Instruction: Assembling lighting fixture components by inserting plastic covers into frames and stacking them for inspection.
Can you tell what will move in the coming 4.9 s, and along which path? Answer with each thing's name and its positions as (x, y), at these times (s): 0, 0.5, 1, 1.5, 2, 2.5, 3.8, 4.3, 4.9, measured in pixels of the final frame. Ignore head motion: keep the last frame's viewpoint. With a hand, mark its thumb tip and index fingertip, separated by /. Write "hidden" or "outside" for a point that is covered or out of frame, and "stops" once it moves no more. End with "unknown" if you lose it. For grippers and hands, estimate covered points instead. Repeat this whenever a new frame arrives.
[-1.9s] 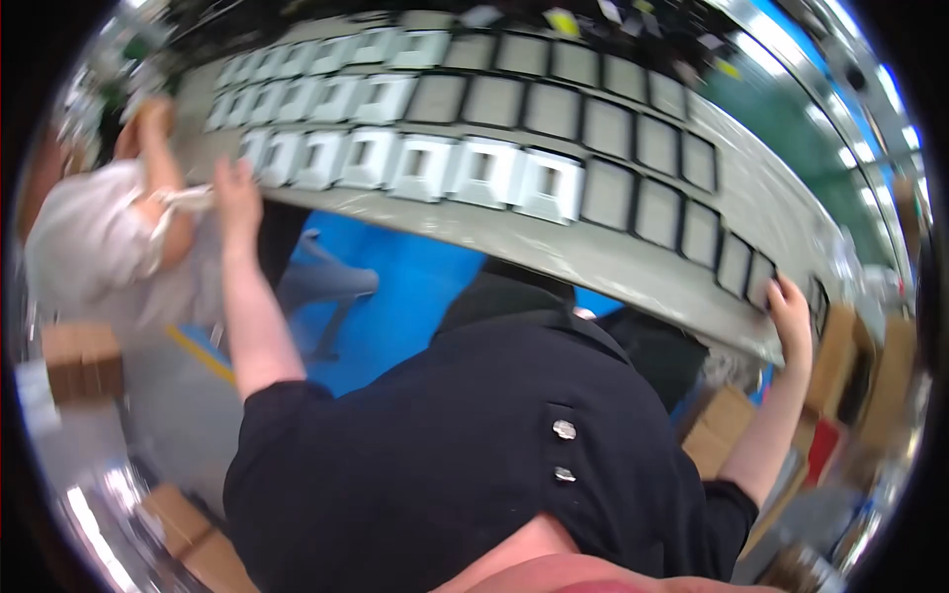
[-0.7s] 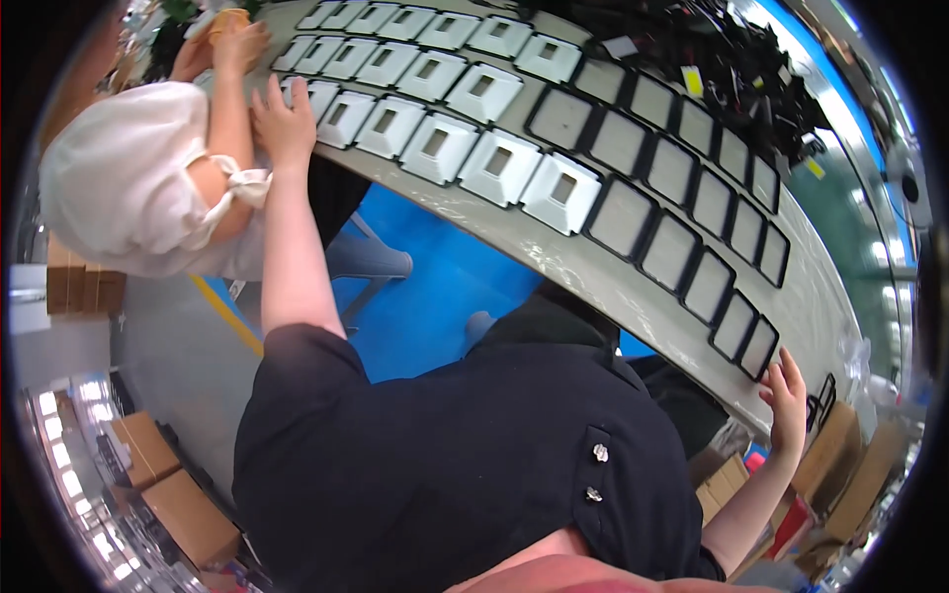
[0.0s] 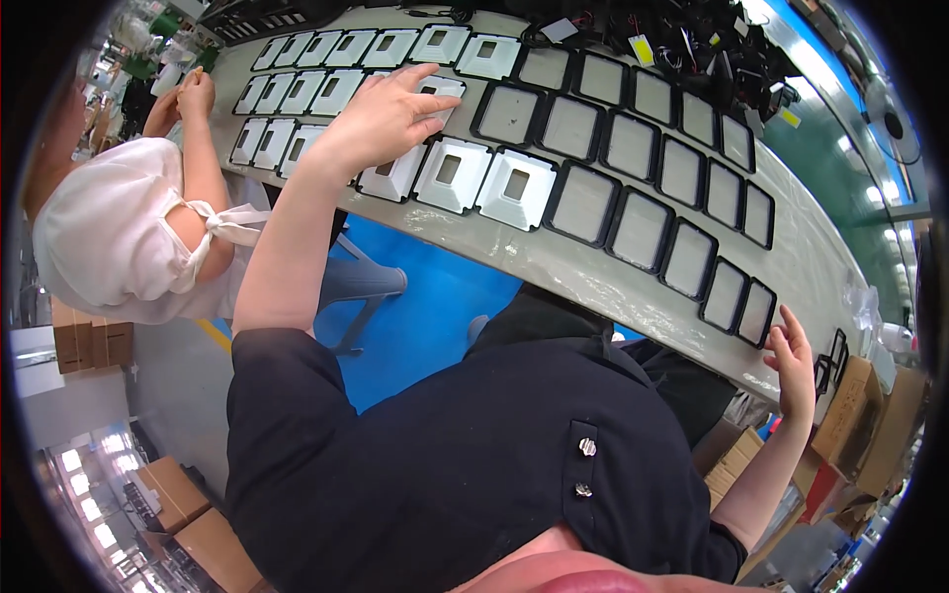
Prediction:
white plastic reflector: (437, 96) (419, 98) stops
left hand: (430, 114)/(454, 94) (426, 113)/(441, 97) (433, 108)/(441, 90) (435, 95)/(431, 72) (417, 89)/(415, 65) (395, 145)/(379, 117) (406, 141)/(374, 105) (406, 141)/(385, 115) (409, 149)/(382, 112)
right hand: (775, 329)/(780, 304) (774, 328)/(777, 305) (776, 331)/(781, 306) (774, 332)/(778, 308) (774, 331)/(780, 303) (634, 155)/(606, 124) (425, 106)/(435, 102) stops

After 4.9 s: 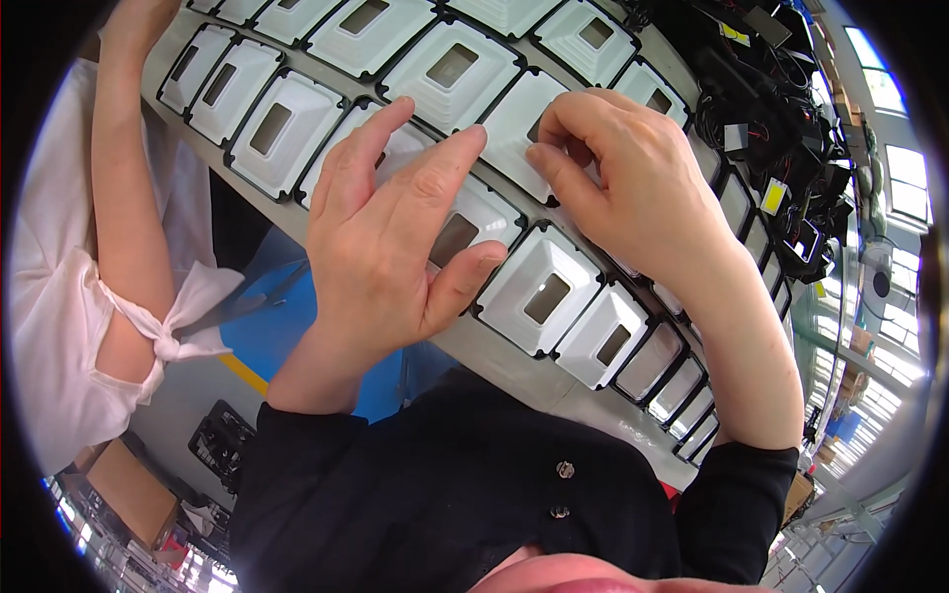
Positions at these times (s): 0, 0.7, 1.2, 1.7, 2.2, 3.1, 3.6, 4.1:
white plastic reflector: (538, 130) (535, 133) (542, 127) (539, 132) (544, 136) (543, 140) (546, 136) (560, 148)
left hand: (511, 243)/(480, 131) (523, 248)/(487, 150) (522, 237)/(483, 154) (527, 253)/(479, 160) (528, 251)/(478, 158) (530, 253)/(502, 166) (526, 240)/(494, 166) (494, 269)/(478, 180)
right hand: (549, 154)/(566, 149) (545, 150)/(564, 141) (565, 165)/(562, 132) (555, 178)/(531, 94) (549, 175)/(537, 101) (581, 176)/(565, 130) (569, 167)/(547, 109) (794, 319)/(804, 270)

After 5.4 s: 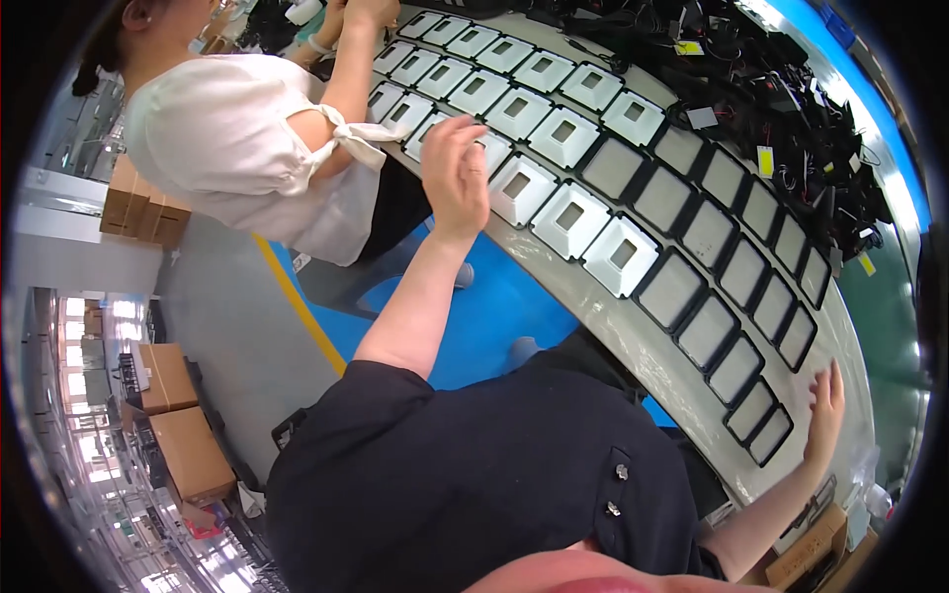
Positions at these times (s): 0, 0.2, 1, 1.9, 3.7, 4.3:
black rectangular frame: hidden hidden hidden (789, 458) (802, 409) (810, 455)
clear plastic cover: hidden hidden hidden hidden (817, 427) (810, 453)
left hand: (471, 148)/(474, 133) (411, 138)/(404, 121) (397, 136)/(372, 117) (617, 311)/(639, 265) (779, 421)/(824, 377) (774, 468)/(845, 429)
right hand: (825, 378)/(823, 360) (805, 447)/(820, 435) (770, 432)/(786, 414) (806, 445)/(818, 450) (805, 449)/(822, 443) (820, 461)/(840, 427)

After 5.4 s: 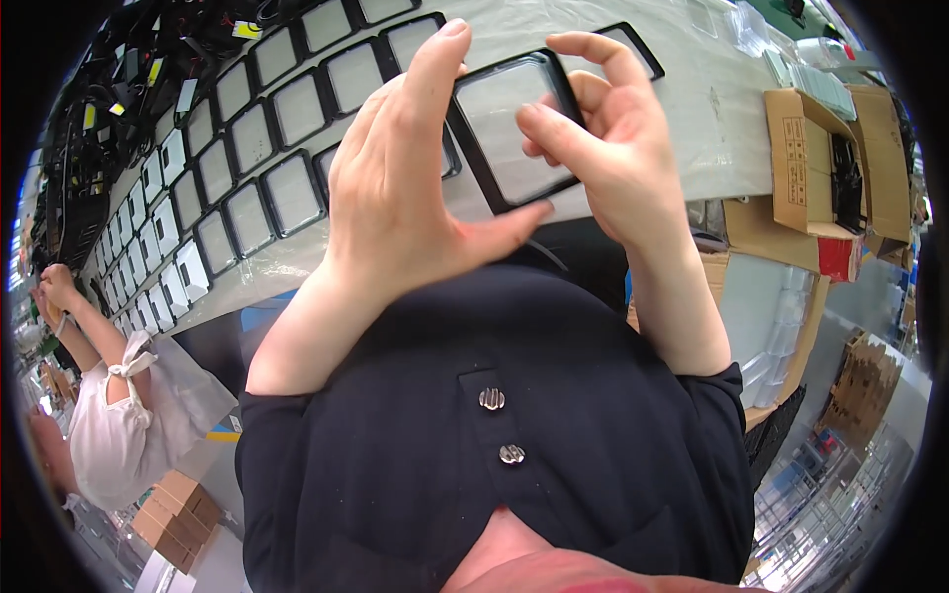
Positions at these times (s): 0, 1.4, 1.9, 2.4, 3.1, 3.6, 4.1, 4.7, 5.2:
black rectangular frame: (519, 130) (525, 151) (525, 159) (527, 145) (551, 154) (517, 6) outside stops
black rectangular frame: (613, 126) (613, 126) (613, 126) (613, 126) (613, 126) (613, 126) (613, 126) (608, 127) (596, 95)
clear plastic cover: (519, 130) (525, 151) (525, 159) (527, 145) (551, 154) (517, 6) outside stops
clear plastic cover: hidden hidden hidden hidden hidden hidden (757, 34) (681, 32) (632, 114)
left hand: (521, 196)/(461, 30) (483, 210)/(499, 131) (484, 218)/(501, 150) (505, 202)/(517, 124) (501, 231)/(499, 13) (507, 43)/outside (563, 79)/(581, 27) (579, 157)/(598, 87) (567, 148)/(575, 25)
right hand: (523, 117)/(547, 52) (540, 208)/(537, 162) (545, 209)/(536, 166) (543, 190)/(539, 150) (570, 164)/(579, 85) (647, 148)/(675, 102) (743, 42)/(754, 36) (684, 25)/(692, 23) (649, 96)/(656, 45)

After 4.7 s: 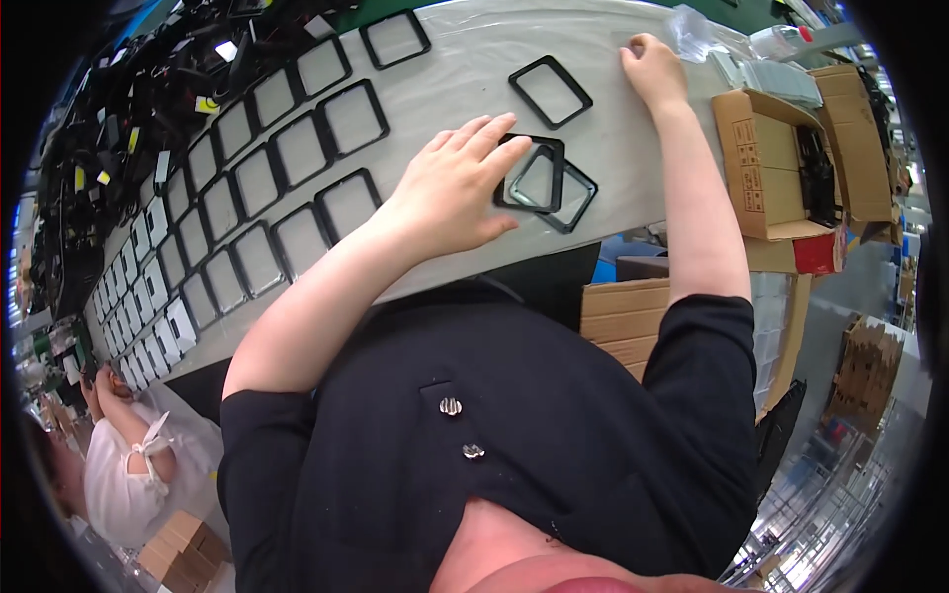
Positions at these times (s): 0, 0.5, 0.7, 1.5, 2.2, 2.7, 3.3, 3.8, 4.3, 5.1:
black rectangular frame: (529, 173) (493, 153) (468, 166) (433, 200) (455, 200) (453, 160) (417, 113) stops
black rectangular frame: (555, 193) (555, 193) (555, 193) (555, 193) (555, 193) (555, 193) (555, 193) (517, 183) (486, 180) (475, 194)
clear plastic cover: (617, 53) (534, 163) (474, 161) (441, 197) (455, 200) (449, 161) (417, 113) stops
clear plastic cover: hidden hidden hidden hidden hidden hidden (683, 37) (681, 39) (688, 31) (599, 154)
left hand: (508, 205)/(518, 133) (484, 203)/(465, 87) (467, 227)/(409, 92) (450, 267)/(328, 115) (443, 236)/(433, 141) (446, 218)/(428, 132) (468, 239)/(485, 183) (516, 230)/(500, 192) (481, 221)/(467, 146) (480, 234)/(440, 136)
right hand: (621, 45)/(631, 40) (554, 140)/(565, 81) (505, 152)/(510, 95) (463, 186)/(475, 109) (455, 243)/(464, 196) (457, 194)/(462, 155) (678, 24)/(695, 22) (668, 43)/(690, 34) (691, 37)/(698, 30) (597, 188)/(614, 185)

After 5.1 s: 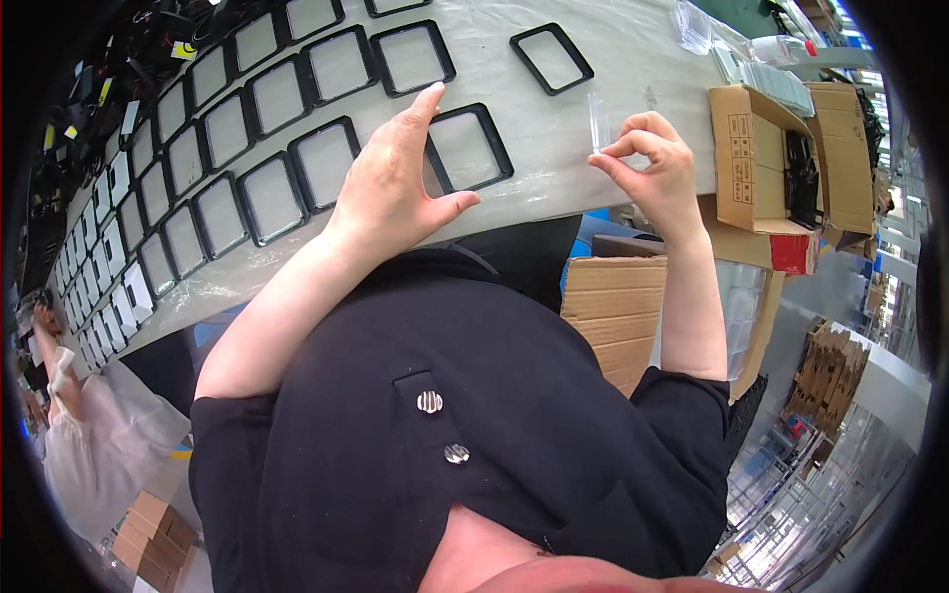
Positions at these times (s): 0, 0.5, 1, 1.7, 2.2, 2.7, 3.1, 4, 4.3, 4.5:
black rectangular frame: (469, 150) (465, 154) (488, 165) (503, 216) (495, 206) (459, 160) (409, 148) (397, 128) stops
black rectangular frame: (552, 58) (552, 58) (552, 58) (552, 58) (552, 58) (552, 58) (552, 58) (544, 139) (545, 144) (561, 160)
clear plastic cover: (599, 125) (602, 125) (502, 174) (506, 216) (499, 207) (457, 163) (412, 149) (397, 128) stops
clear plastic cover: hidden (595, 137) hidden hidden hidden (591, 123) (591, 123) (577, 144) (547, 144) (562, 160)
left hand: (467, 194)/(438, 85) (465, 199)/(437, 88) (477, 216)/(455, 82) (487, 299)/(486, 86) (484, 279)/(457, 79) (449, 206)/(452, 121) (405, 193)/(403, 137) (513, 165)/(551, 79) (510, 180)/(555, 83) (514, 204)/(571, 77)
right hand: (594, 158)/(612, 158) (605, 137)/(627, 92) (558, 147)/(555, 102) (513, 197)/(482, 117) (500, 174)/(493, 106) (469, 228)/(468, 167) (589, 92)/(601, 68) (593, 113)/(592, 94) (553, 124)/(578, 80) (565, 141)/(567, 86)

